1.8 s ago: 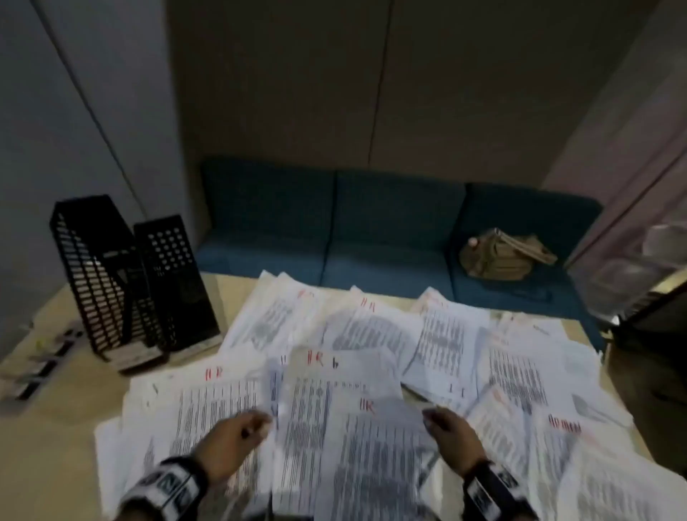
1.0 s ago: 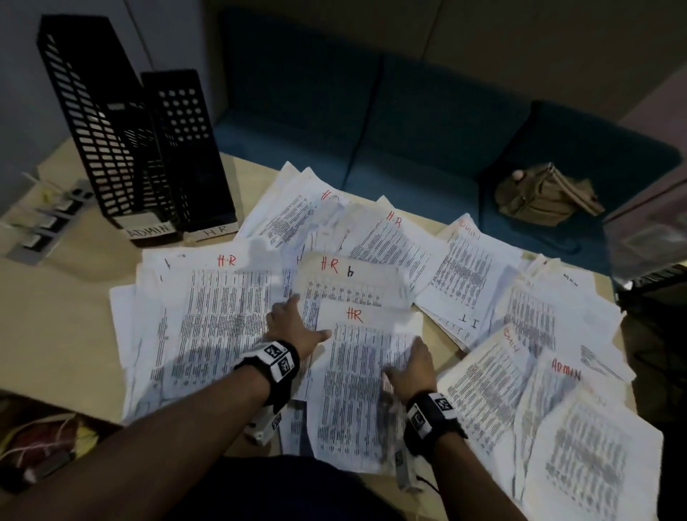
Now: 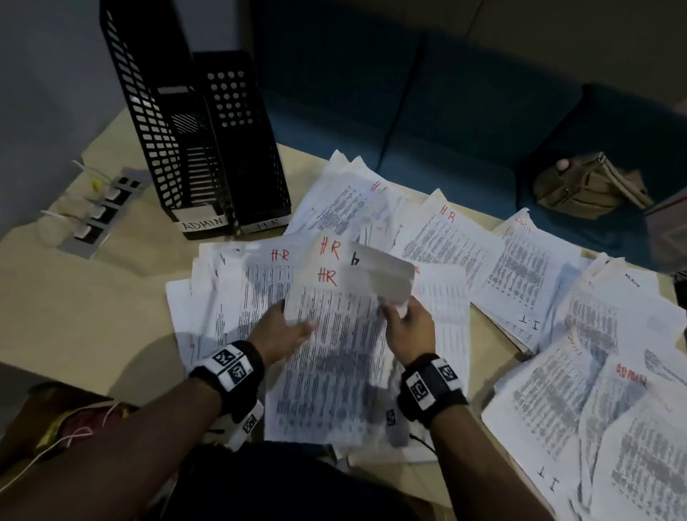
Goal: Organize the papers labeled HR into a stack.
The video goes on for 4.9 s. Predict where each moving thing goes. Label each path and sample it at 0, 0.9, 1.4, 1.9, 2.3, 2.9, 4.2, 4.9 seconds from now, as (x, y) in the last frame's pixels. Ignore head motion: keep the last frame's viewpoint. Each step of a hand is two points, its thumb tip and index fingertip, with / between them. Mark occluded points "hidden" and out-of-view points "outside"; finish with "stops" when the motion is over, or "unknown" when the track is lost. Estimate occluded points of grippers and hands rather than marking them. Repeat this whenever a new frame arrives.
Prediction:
stack of HR papers: (335, 349) (370, 366) (417, 369) (414, 377) (406, 325) (282, 353) (253, 379) (242, 334)
printed sheets with red HR label: (255, 295) (255, 295) (255, 295) (255, 295) (255, 295) (255, 295) (255, 295) (422, 215)
left hand: (320, 318)/(315, 306) (295, 303)/(287, 295) (361, 280)/(352, 282) (388, 306)/(386, 305) (387, 314)/(357, 266) (265, 320)/(257, 325) (237, 356)/(227, 321) (203, 318)/(192, 330)
right hand: (385, 300)/(388, 304) (415, 299)/(413, 320) (479, 324)/(475, 326) (467, 330)/(471, 329) (464, 284)/(453, 297) (308, 259)/(301, 256) (313, 296)/(325, 253) (466, 198)/(458, 218)

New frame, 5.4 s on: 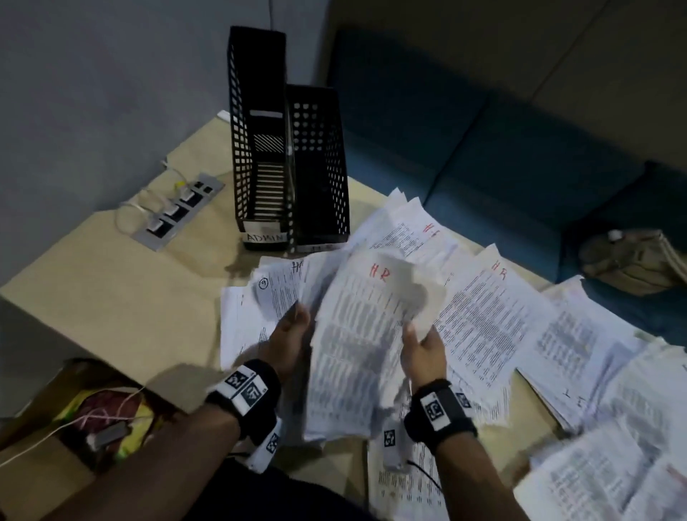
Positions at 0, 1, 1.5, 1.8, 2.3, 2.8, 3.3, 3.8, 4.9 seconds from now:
stack of HR papers: (338, 349) (298, 393) (294, 391) (294, 385) (292, 379) (291, 379) (289, 381) (288, 350) (319, 387)
printed sheets with black HR label: (281, 292) (281, 292) (359, 267) (423, 316) (417, 343) (404, 348) (421, 344) (467, 338) (330, 385)
left hand: (316, 302)/(311, 300) (272, 348)/(265, 341) (265, 352)/(258, 354) (265, 347)/(263, 348) (261, 340)/(258, 338) (260, 343)/(255, 346) (259, 342)/(254, 345) (256, 315)/(251, 318) (309, 330)/(300, 278)
right hand: (406, 320)/(406, 322) (377, 309)/(376, 307) (432, 296)/(434, 295) (496, 323)/(493, 326) (463, 358)/(470, 361) (443, 349)/(446, 356) (467, 349)/(474, 343) (512, 318)/(516, 340) (318, 320)/(322, 288)

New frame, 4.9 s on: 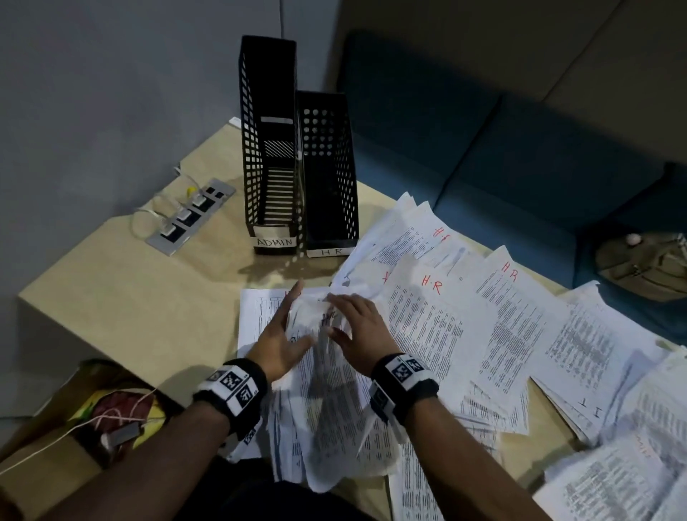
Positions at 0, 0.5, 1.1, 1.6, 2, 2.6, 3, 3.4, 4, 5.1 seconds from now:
stack of HR papers: (327, 392) (329, 388) (303, 364) (287, 373) (288, 371) (334, 354) (329, 389) (294, 377) (266, 396) (346, 372)
printed sheets with red H-R label: (429, 333) (429, 333) (422, 336) (403, 341) (402, 304) (355, 344) hidden hidden hidden hidden
printed sheets with red HR label: (513, 320) (513, 320) (513, 320) (513, 320) (513, 320) (513, 320) (513, 320) (513, 320) (513, 320) (502, 352)
left hand: (317, 335)/(308, 283) (284, 312)/(278, 310) (275, 333)/(270, 324) (253, 342)/(252, 318) (250, 342)/(249, 323) (291, 312)/(286, 315) (314, 355)/(300, 334) (259, 342)/(252, 342) (228, 360)/(230, 366) (318, 332)/(315, 315)
right hand: (326, 325)/(331, 293) (373, 361)/(376, 350) (419, 338)/(449, 335) (429, 344)/(445, 356) (429, 308)/(436, 306) (381, 348)/(391, 348) (386, 321)/(429, 297) (386, 298)/(373, 301) (316, 347)/(325, 335) (531, 356)/(549, 345)

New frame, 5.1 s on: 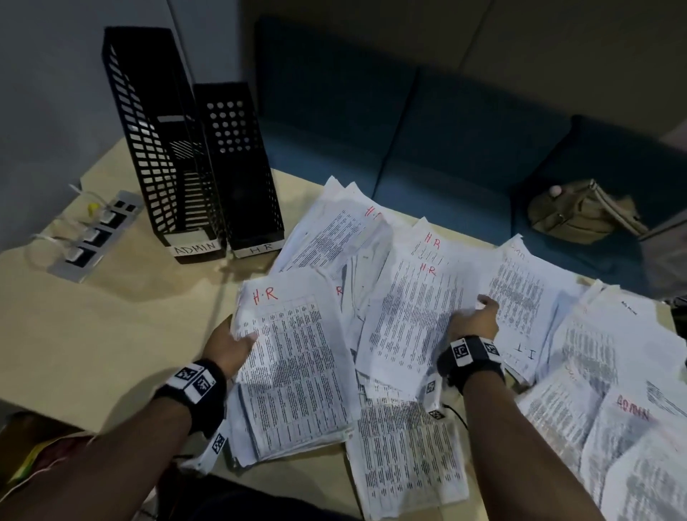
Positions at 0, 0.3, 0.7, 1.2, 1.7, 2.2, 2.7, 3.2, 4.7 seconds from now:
stack of HR papers: (292, 367) (287, 364) (291, 370) (279, 394) (273, 397) (276, 389) (266, 390) (267, 390) (264, 418)
printed sheets with red HR label: (419, 317) (459, 280) (302, 368) hidden hidden hidden hidden hidden hidden
printed sheets with red HR label: hidden hidden (411, 301) (411, 301) (402, 298) (389, 299) (415, 293) (407, 310) hidden
left hand: (256, 333)/(252, 316) (242, 331)/(242, 319) (250, 330)/(253, 331) (250, 340)/(243, 313) (248, 345)/(236, 302) (239, 359)/(239, 332) (230, 360)/(233, 331) (231, 359)/(232, 331) (251, 379)/(259, 365)
right hand: (465, 315)/(481, 302) (510, 283)/(503, 292) (358, 326)/(365, 334) (314, 314)/(354, 277) (414, 323)/(447, 321) (435, 322)/(435, 318) (476, 305)/(475, 304) (449, 315)/(452, 318) (259, 325)/(266, 288)

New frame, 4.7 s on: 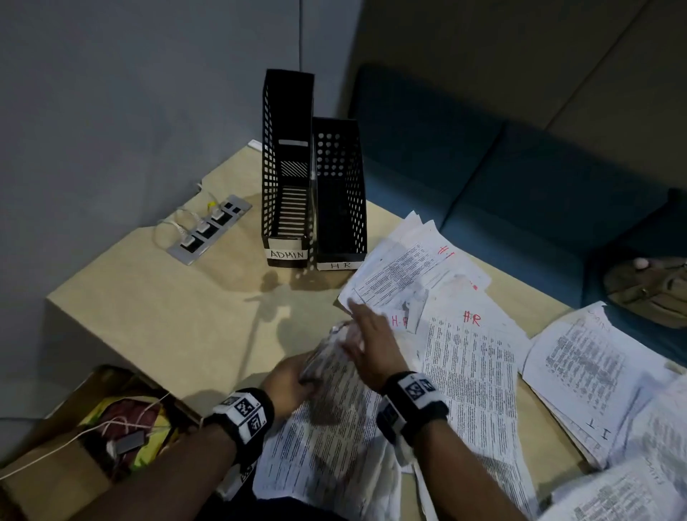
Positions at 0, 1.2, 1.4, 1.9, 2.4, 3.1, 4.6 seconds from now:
stack of HR papers: (327, 424) (308, 386) (320, 373) (339, 389) (328, 403) (306, 368) (344, 398)
printed sheets with red HR label: (470, 376) (477, 329) (440, 334) hidden hidden hidden hidden
printed table sheet: (464, 476) (464, 476) (464, 476) (464, 476) (464, 476) (446, 394) (355, 389)
left hand: (318, 384)/(327, 372) (277, 354)/(277, 330) (290, 340)/(289, 328) (324, 346)/(303, 319) (314, 328)/(304, 287) (266, 345)/(269, 329) (333, 338)/(337, 294)
right hand: (339, 334)/(349, 302) (513, 337)/(515, 350) (470, 346)/(475, 362) (363, 383)/(381, 365) (365, 331)/(396, 298) (477, 370)/(480, 381) (373, 368)/(391, 343)

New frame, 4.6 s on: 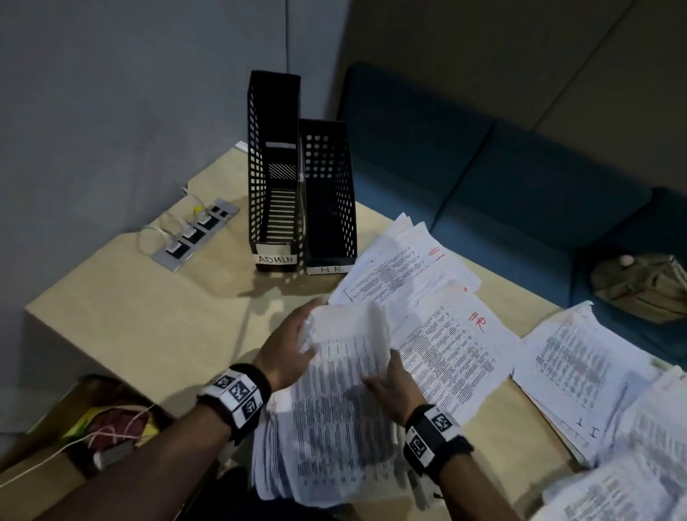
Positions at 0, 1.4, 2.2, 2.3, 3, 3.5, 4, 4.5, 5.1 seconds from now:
stack of HR papers: (335, 406) (327, 377) (341, 405) (342, 412) (311, 375) (299, 373) stops
printed sheets with red HR label: (451, 352) (477, 333) hidden hidden hidden hidden hidden hidden hidden
faintly printed HR sheet: hidden hidden (454, 325) (454, 325) (437, 350) (431, 343) (418, 311) (405, 280) (417, 397)
fanned bundle of HR sheets: (397, 269) (397, 269) (397, 269) (397, 269) (397, 269) (397, 269) (397, 269) (367, 243) (409, 386)
left hand: (323, 345)/(326, 301) (276, 340)/(281, 328) (322, 348)/(318, 327) (324, 352)/(323, 332) (272, 344)/(271, 323) (264, 340)/(261, 317) (262, 341)/(255, 318) (263, 341)/(252, 314) (264, 342)/(264, 322)
right hand: (364, 374)/(382, 348) (503, 350)/(506, 349) (380, 333)/(421, 304) (362, 334)/(383, 294) (442, 389)/(490, 372) (439, 373)/(460, 377) (438, 346)/(455, 345) (415, 310)/(436, 308) (462, 400)/(471, 390)

